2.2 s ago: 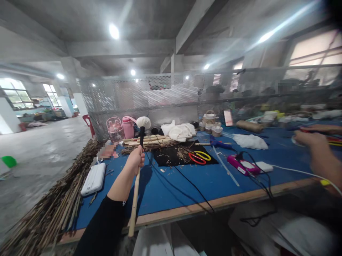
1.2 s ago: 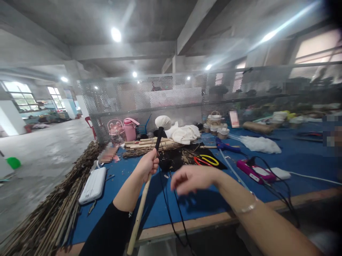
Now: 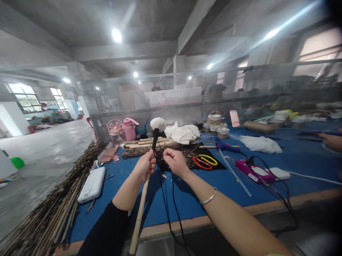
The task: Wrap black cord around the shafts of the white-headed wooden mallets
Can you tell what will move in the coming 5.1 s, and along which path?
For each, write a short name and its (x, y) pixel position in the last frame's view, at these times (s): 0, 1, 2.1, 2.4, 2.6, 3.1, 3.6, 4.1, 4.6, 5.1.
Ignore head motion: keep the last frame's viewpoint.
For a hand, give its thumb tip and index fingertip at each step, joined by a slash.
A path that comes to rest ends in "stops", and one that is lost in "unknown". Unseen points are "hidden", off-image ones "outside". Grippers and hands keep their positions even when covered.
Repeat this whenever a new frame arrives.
white-headed wooden mallet: (148, 179) (149, 179) (154, 176) (156, 175) (157, 175) (161, 176) (158, 180) (160, 180) (160, 180) (157, 182)
black cord: (168, 206) (173, 206) (177, 207) (178, 207) (178, 207) (180, 209) (181, 208) stops
left hand: (154, 148)/(153, 157) (159, 153)/(159, 159) (165, 154)/(160, 157) (165, 153)/(161, 156) (166, 153)/(163, 157) (167, 156)/(166, 163) (164, 157)/(161, 158) (165, 157)/(163, 158) (168, 157)/(166, 161) (165, 158)/(161, 156)
right hand: (166, 157)/(167, 161) (161, 160)/(161, 159) (162, 153)/(164, 155) (163, 152)/(164, 155) (164, 152)/(161, 154) (165, 152)/(164, 155) (163, 155)/(167, 157) (164, 152)/(167, 154) (165, 154)/(166, 158) (163, 155)/(166, 157)

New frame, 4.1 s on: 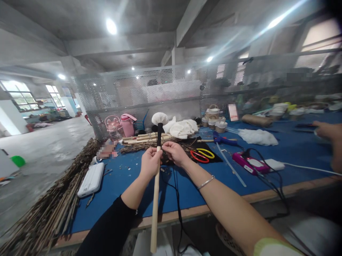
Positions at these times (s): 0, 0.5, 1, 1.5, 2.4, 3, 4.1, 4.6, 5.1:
black cord: (178, 199) (179, 199) (180, 199) (181, 200) (181, 197) (181, 194) (183, 198) (186, 199) (186, 199)

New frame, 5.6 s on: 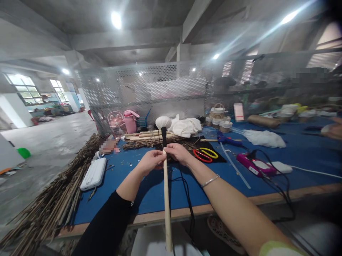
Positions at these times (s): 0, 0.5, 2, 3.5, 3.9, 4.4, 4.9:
white-headed wooden mallet: (166, 175) (165, 175) (164, 177) (155, 175) (160, 174) (159, 174) (161, 176)
left hand: (169, 155)/(167, 158) (168, 154)/(166, 154) (168, 155)/(167, 158) (162, 148)/(161, 154) (169, 154)/(163, 151) (166, 152)/(162, 150) (166, 154)/(162, 154)

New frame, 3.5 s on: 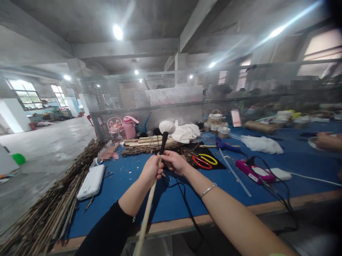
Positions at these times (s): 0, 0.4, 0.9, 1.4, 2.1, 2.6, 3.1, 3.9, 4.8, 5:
white-headed wooden mallet: (154, 182) (159, 181) (158, 181) (161, 183) (162, 182) (157, 182) (158, 181) (162, 183) (161, 184) (161, 181)
black cord: (188, 205) (189, 205) (190, 206) (191, 207) (190, 202) (192, 208) (191, 208) (194, 206) stops
left hand: (161, 154)/(160, 161) (168, 161)/(162, 158) (165, 159)/(161, 156) (165, 161)/(161, 160) (166, 156)/(164, 161) (161, 157)/(162, 160) (165, 158)/(161, 160) stops

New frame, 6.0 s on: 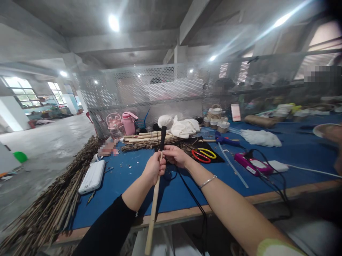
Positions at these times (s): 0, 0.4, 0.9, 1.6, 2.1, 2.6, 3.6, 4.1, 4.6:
white-headed wooden mallet: (158, 176) (160, 175) (160, 174) (163, 174) (165, 172) (160, 172) (167, 172) (165, 173) (165, 176)
left hand: (162, 152)/(163, 157) (162, 153)/(162, 157) (166, 153)/(164, 159) (169, 156)/(163, 159) (169, 153)/(165, 158) (166, 151)/(167, 158) (168, 154)/(169, 157) (169, 153)/(167, 158) (170, 156)/(165, 159)

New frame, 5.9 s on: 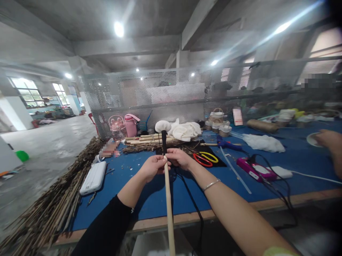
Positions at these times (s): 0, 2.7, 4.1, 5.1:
white-headed wooden mallet: (167, 181) (140, 175) (143, 175) (143, 176)
black cord: (193, 201) (170, 199) stops
left hand: (170, 159)/(168, 161) (147, 146)/(148, 154) (151, 149)/(151, 156) (151, 149)/(151, 157)
right hand: (165, 155)/(165, 156) (221, 205)/(228, 203) (221, 244)/(221, 239) (169, 135)/(170, 140)

